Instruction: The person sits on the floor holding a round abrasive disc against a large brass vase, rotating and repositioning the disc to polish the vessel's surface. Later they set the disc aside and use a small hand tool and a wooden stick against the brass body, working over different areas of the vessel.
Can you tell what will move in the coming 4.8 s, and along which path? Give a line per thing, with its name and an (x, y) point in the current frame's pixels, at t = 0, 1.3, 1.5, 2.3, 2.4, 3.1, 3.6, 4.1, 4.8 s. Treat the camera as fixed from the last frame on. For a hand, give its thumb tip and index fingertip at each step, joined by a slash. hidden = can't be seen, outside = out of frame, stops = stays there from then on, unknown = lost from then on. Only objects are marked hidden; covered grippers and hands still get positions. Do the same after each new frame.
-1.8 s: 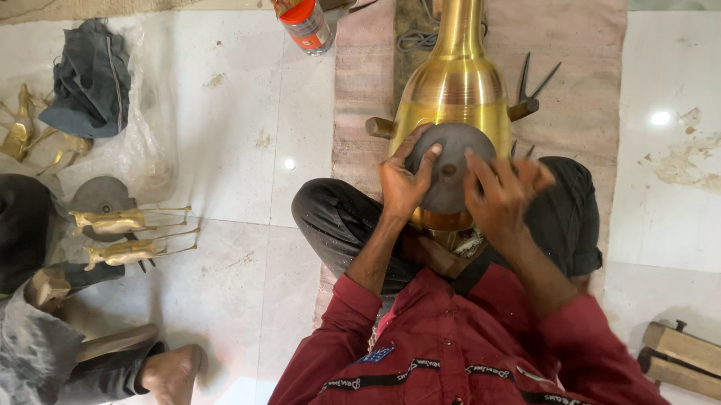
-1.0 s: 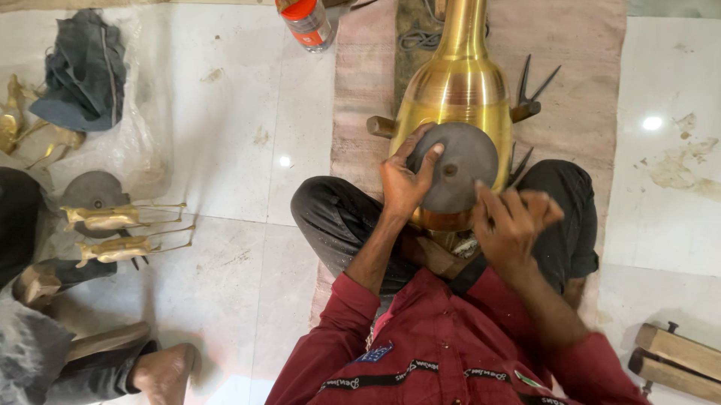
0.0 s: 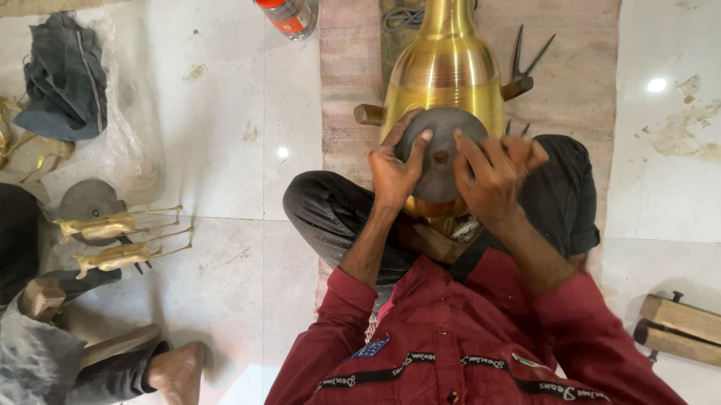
small thin metal chisel: hidden hidden hidden (479, 182) (472, 167) (479, 183) (461, 150) (481, 186) (473, 167)

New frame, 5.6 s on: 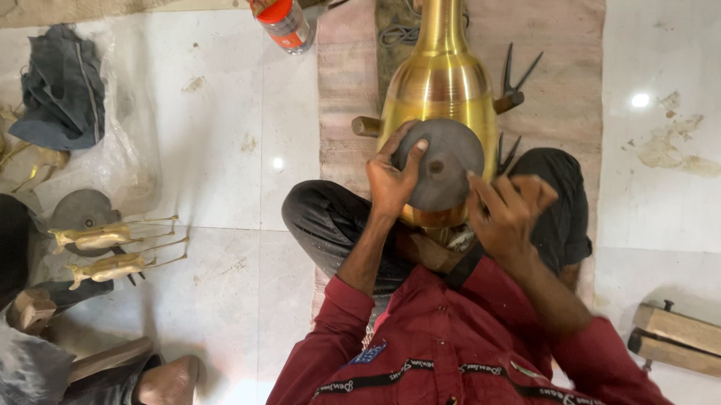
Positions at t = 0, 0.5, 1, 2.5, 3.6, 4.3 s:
small thin metal chisel: (478, 195) (468, 179) (460, 162) (467, 175) (466, 174) (460, 167)

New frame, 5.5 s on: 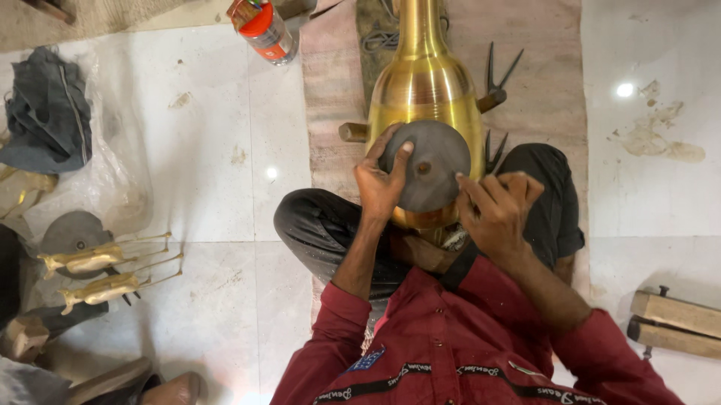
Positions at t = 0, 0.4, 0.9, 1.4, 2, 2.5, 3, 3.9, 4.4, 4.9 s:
small thin metal chisel: (467, 196) (467, 197) (446, 163) (456, 173) (450, 165) (477, 169) (463, 172) (459, 178) (461, 180) (468, 175)
right hand: (457, 173)/(452, 162) (456, 174)/(453, 162) (446, 166)/(445, 156) (447, 163)/(445, 151) (446, 161)/(446, 152) (479, 184)/(480, 174) (473, 175)/(463, 167) (467, 173)/(452, 173) (468, 171)/(453, 173) (455, 165)/(456, 154)

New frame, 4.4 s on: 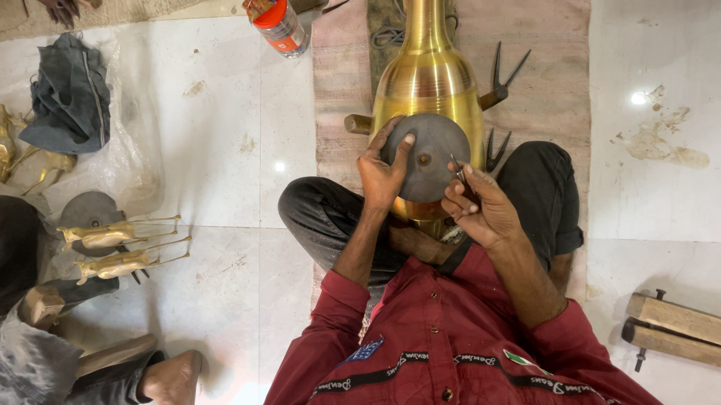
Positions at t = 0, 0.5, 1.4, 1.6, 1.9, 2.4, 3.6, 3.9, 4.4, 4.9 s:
small thin metal chisel: (462, 175) (469, 170) (452, 155) (469, 195) (468, 178) (469, 185) (457, 153) (461, 168) (460, 166) (469, 192)
right hand: (469, 167)/(454, 169) (456, 160)/(458, 150) (450, 153)/(453, 144) (458, 168)/(461, 159) (457, 160)/(459, 151) (460, 166)/(463, 155) (453, 155)/(455, 146) (457, 163)/(458, 153) (453, 161)/(456, 151) (455, 166)/(458, 155)

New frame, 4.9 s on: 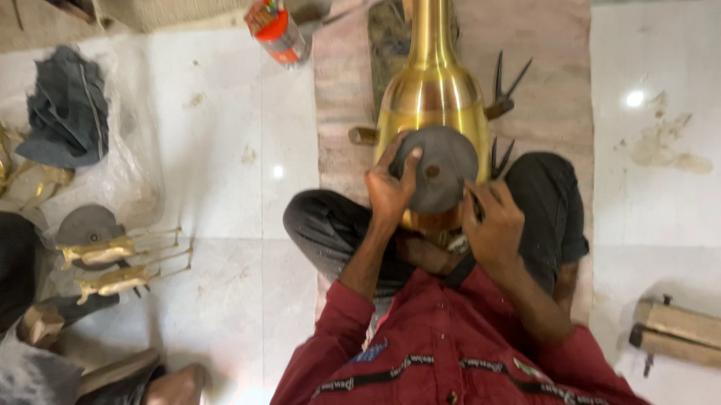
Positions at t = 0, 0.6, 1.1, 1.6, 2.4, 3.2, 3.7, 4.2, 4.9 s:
small thin metal chisel: (474, 202) (465, 178) (474, 202) (456, 163) (453, 158) (464, 179) (468, 205) (449, 162) (454, 171)
right hand: (459, 176)/(462, 166) (458, 170)/(460, 161) (460, 174)/(462, 164) (452, 166)/(454, 156) (451, 162)/(453, 151) (454, 167)/(455, 157) (455, 176)/(457, 168) (446, 164)/(449, 155) (450, 169)/(455, 161)

